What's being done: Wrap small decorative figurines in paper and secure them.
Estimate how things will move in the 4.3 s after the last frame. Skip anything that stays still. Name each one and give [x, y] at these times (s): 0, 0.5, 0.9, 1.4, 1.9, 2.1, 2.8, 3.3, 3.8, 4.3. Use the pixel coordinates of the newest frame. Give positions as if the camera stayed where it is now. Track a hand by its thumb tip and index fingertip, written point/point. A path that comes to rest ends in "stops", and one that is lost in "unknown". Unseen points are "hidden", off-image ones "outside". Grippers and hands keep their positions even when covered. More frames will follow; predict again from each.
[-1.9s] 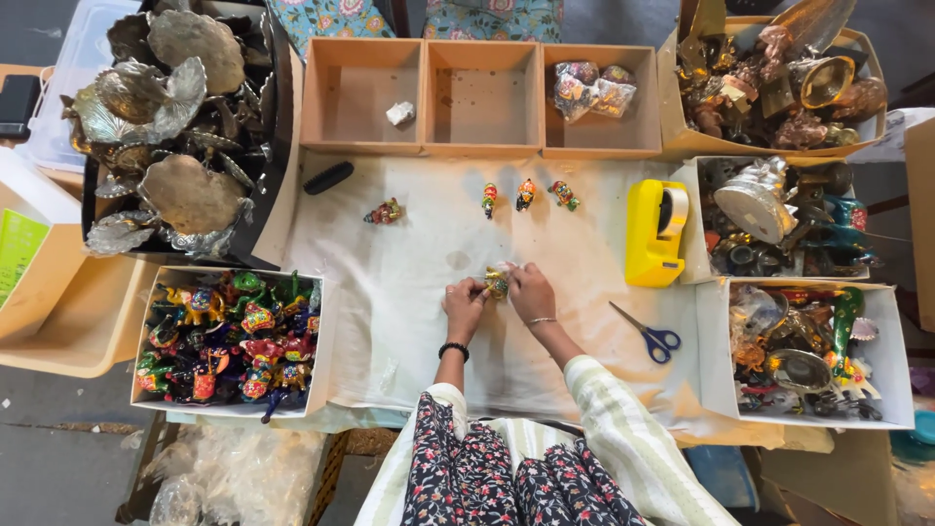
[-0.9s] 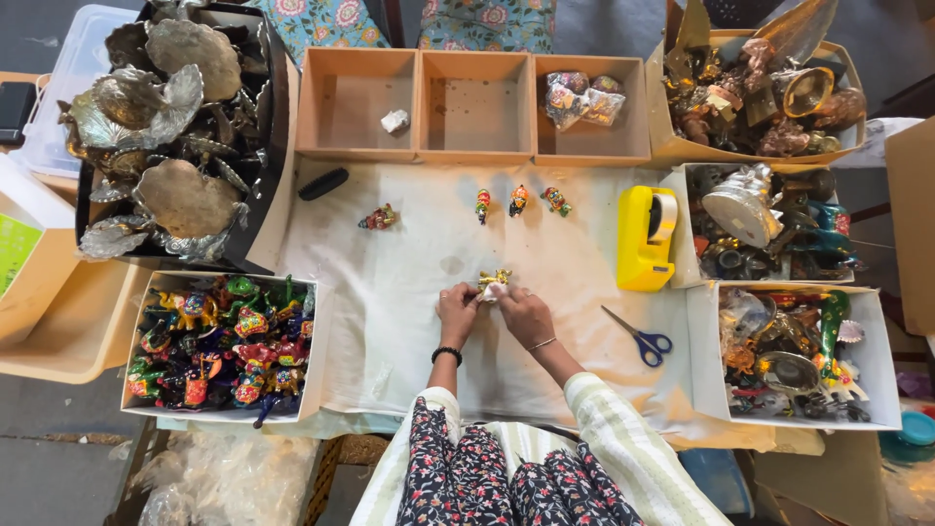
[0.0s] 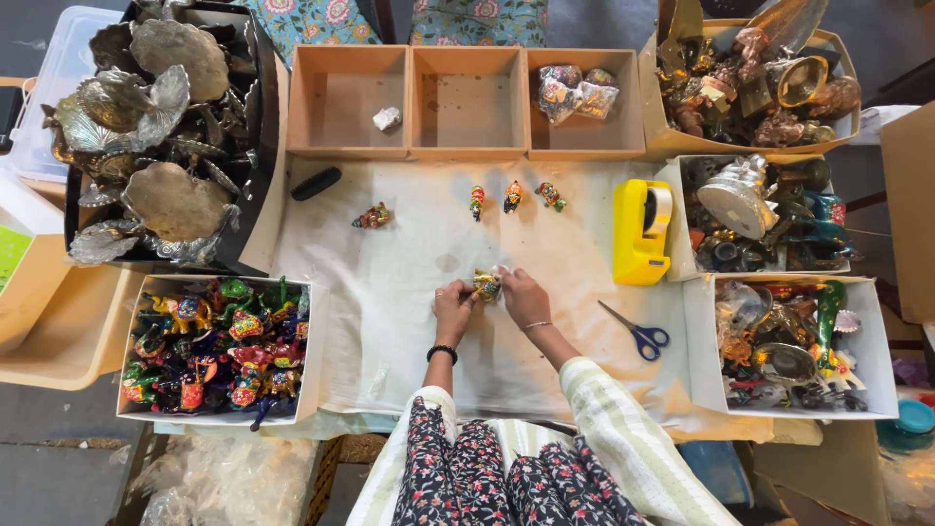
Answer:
green and gold elephant figurine: [486, 286] [481, 289] [488, 267] [503, 261] [506, 263] [495, 262] [499, 250] [487, 258] stops
crumpled white paper: [500, 272] [491, 282] [509, 289] [520, 277] [515, 283] [516, 274] [484, 258] [494, 245] [506, 248] [505, 247]
left hand: [477, 296]/[473, 293] [474, 301]/[470, 296] [474, 276]/[475, 274] [491, 286]/[498, 276] [501, 284]/[492, 252] [492, 280]/[485, 252] [486, 271]/[479, 252] [483, 263]/[478, 253] stops
right hand: [504, 283]/[496, 269] [500, 292]/[488, 279] [512, 275]/[511, 270] [526, 267]/[529, 257] [521, 270]/[522, 259] [521, 265]/[522, 252] [491, 266]/[486, 251] [497, 253]/[492, 242] [508, 247]/[506, 237] [507, 252]/[503, 237]

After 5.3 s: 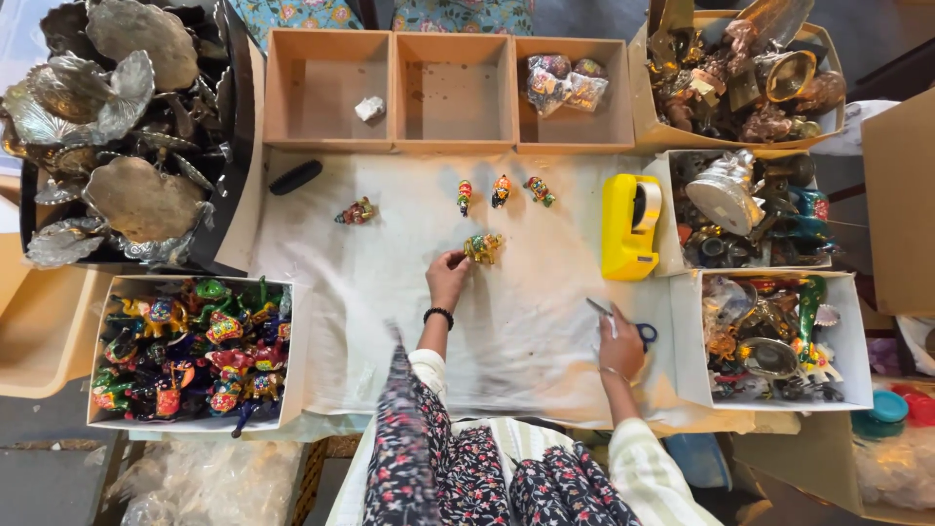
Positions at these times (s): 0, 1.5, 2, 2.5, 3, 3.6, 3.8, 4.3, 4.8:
green and gold elephant figurine: [482, 248] [501, 247] [495, 252] [492, 252] [490, 251] [484, 254] [487, 254] [485, 259] [478, 269]
crumpled white paper: [606, 326] [488, 253] [510, 285] [522, 301] [518, 294] [513, 299] [518, 307] [529, 329] [530, 328]
blue-handled scissors: [628, 326] [557, 289] stops
left hand: [469, 258]/[464, 252] [480, 266]/[479, 261] [483, 262]/[480, 262] [482, 265]/[480, 263] [477, 263]/[470, 259] [473, 265]/[466, 261] [478, 266]/[471, 261] [480, 274]/[473, 270] [471, 284]/[465, 282]
right hand: [602, 317]/[611, 305] [488, 262]/[486, 251] [513, 280]/[507, 270] [536, 292]/[539, 286] [532, 278]/[536, 274] [528, 289]/[533, 285] [534, 300]/[536, 290] [538, 317]/[536, 301] [532, 320]/[534, 296]

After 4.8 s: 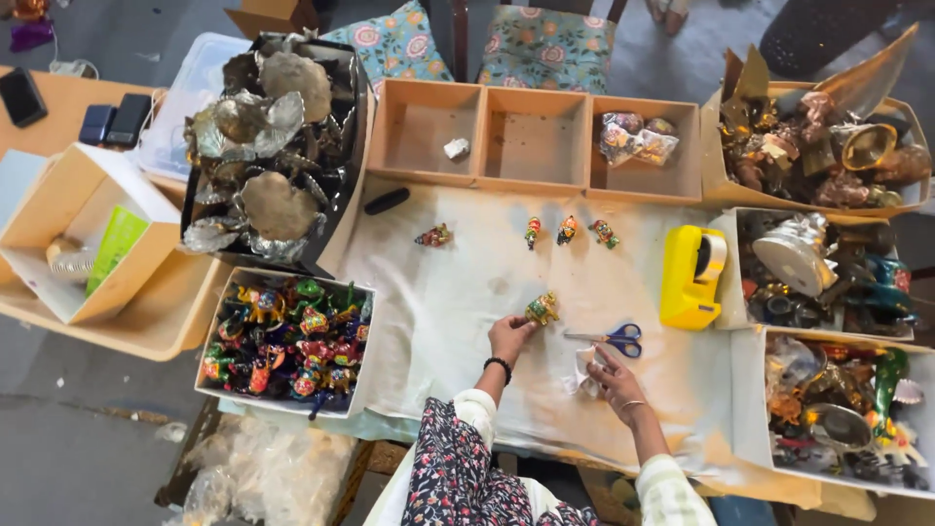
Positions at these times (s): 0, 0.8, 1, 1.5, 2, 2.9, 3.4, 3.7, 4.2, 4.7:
green and gold elephant figurine: [542, 310] [543, 309] [543, 308] [542, 308] [547, 286] [551, 283] [552, 286] [543, 296] [551, 285] [552, 287]
crumpled white paper: [587, 373] [588, 368] [587, 365] [590, 363] [579, 374] [541, 283] [538, 283] [556, 281] [536, 287] [536, 291]
left hand: [534, 323]/[529, 320] [534, 321]/[531, 320] [534, 322]/[529, 320] [533, 322]/[529, 320] [538, 299]/[535, 298] [535, 303]/[538, 299] [534, 305]/[535, 302] stops
right hand: [590, 365]/[594, 343] [597, 359]/[599, 338] [597, 358]/[600, 335] [600, 356]/[603, 339] [595, 364]/[593, 350] [542, 292]/[536, 281] [540, 289]/[536, 283] [554, 289]/[554, 279] [543, 299]/[539, 289] [543, 298]/[539, 292]

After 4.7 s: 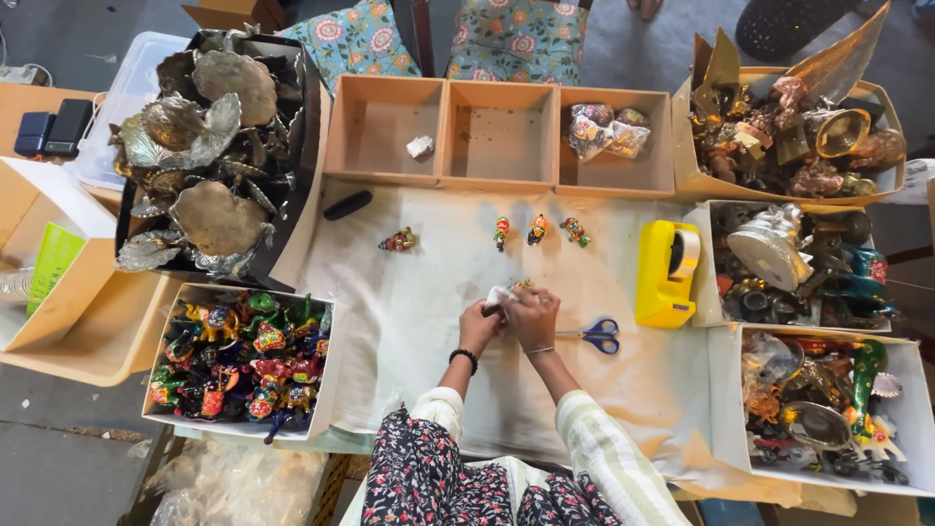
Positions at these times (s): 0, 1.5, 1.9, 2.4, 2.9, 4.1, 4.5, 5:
green and gold elephant figurine: [519, 289] [508, 309] stops
crumpled white paper: [498, 297] [503, 294] [506, 294] [513, 291] [505, 296] [509, 298] [511, 298] [521, 295]
left hand: [501, 311]/[501, 310] [503, 315]/[502, 310] [504, 316]/[504, 311] [505, 315]/[504, 312] [507, 314]/[506, 312] [507, 318]/[507, 312] [508, 319]/[508, 315] [543, 454]/[624, 450]
right hand: [506, 304]/[501, 297] [507, 301]/[505, 294] [511, 300]/[512, 295] [513, 301]/[517, 290] [509, 306]/[507, 293] [511, 308]/[511, 296] [512, 307]/[517, 298] [521, 306]/[523, 295]

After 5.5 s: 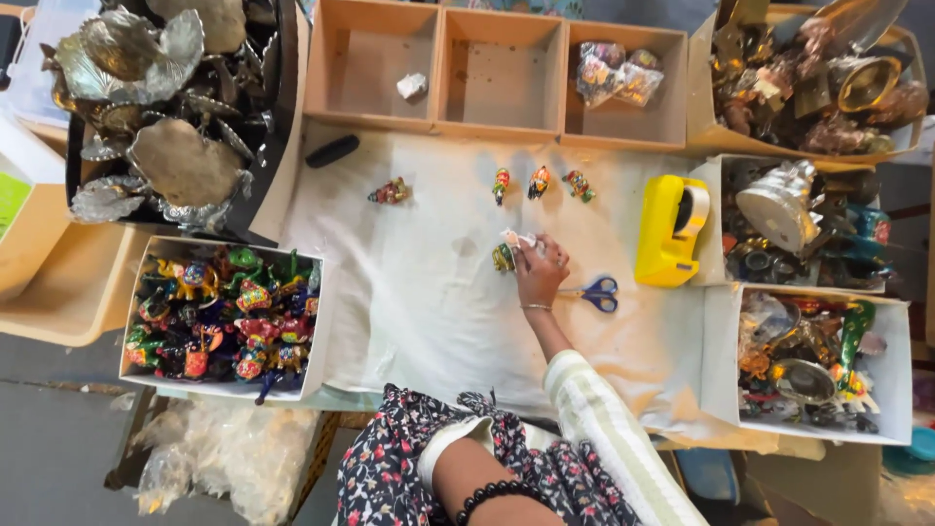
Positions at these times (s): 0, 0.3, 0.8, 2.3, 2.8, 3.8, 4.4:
crumpled white paper: [517, 240] [516, 242] [473, 256] [526, 259] [489, 261] [503, 262] [522, 291]
left hand: outside/[858, 487] [602, 396]/[690, 337] [491, 318]/[482, 268] [490, 316]/[497, 270] [490, 312]/[486, 270] [491, 311]/[488, 268] [512, 271]/[500, 251]
right hand: [515, 251]/[520, 242] [514, 252]/[518, 243] [489, 264]/[486, 251] [527, 258]/[527, 250] [498, 279]/[485, 262] [498, 283]/[493, 258] [537, 250]/[519, 269]

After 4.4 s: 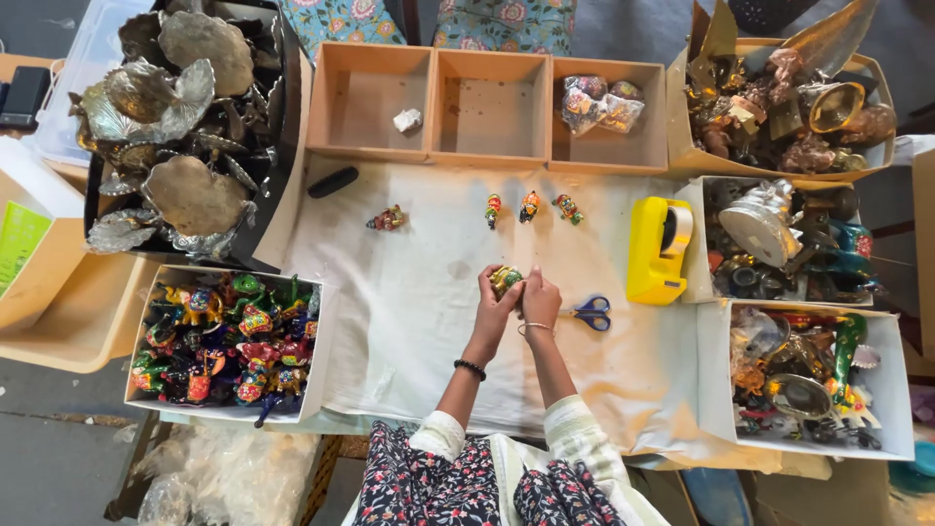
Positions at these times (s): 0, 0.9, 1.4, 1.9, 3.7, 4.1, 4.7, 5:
green and gold elephant figurine: [505, 282] [551, 287] [540, 286] [541, 291] [519, 266] [513, 272] stops
crumpled white paper: [523, 305] [556, 261] [542, 262] [541, 265] [529, 242] [525, 256] stops
left hand: [512, 284]/[501, 266] outside outside unknown
right hand: [537, 266]/[520, 284] [558, 266]/[560, 262] [549, 268]/[550, 264] [551, 266]/[551, 264] [501, 272]/[520, 240] [515, 290]/[516, 257] stops

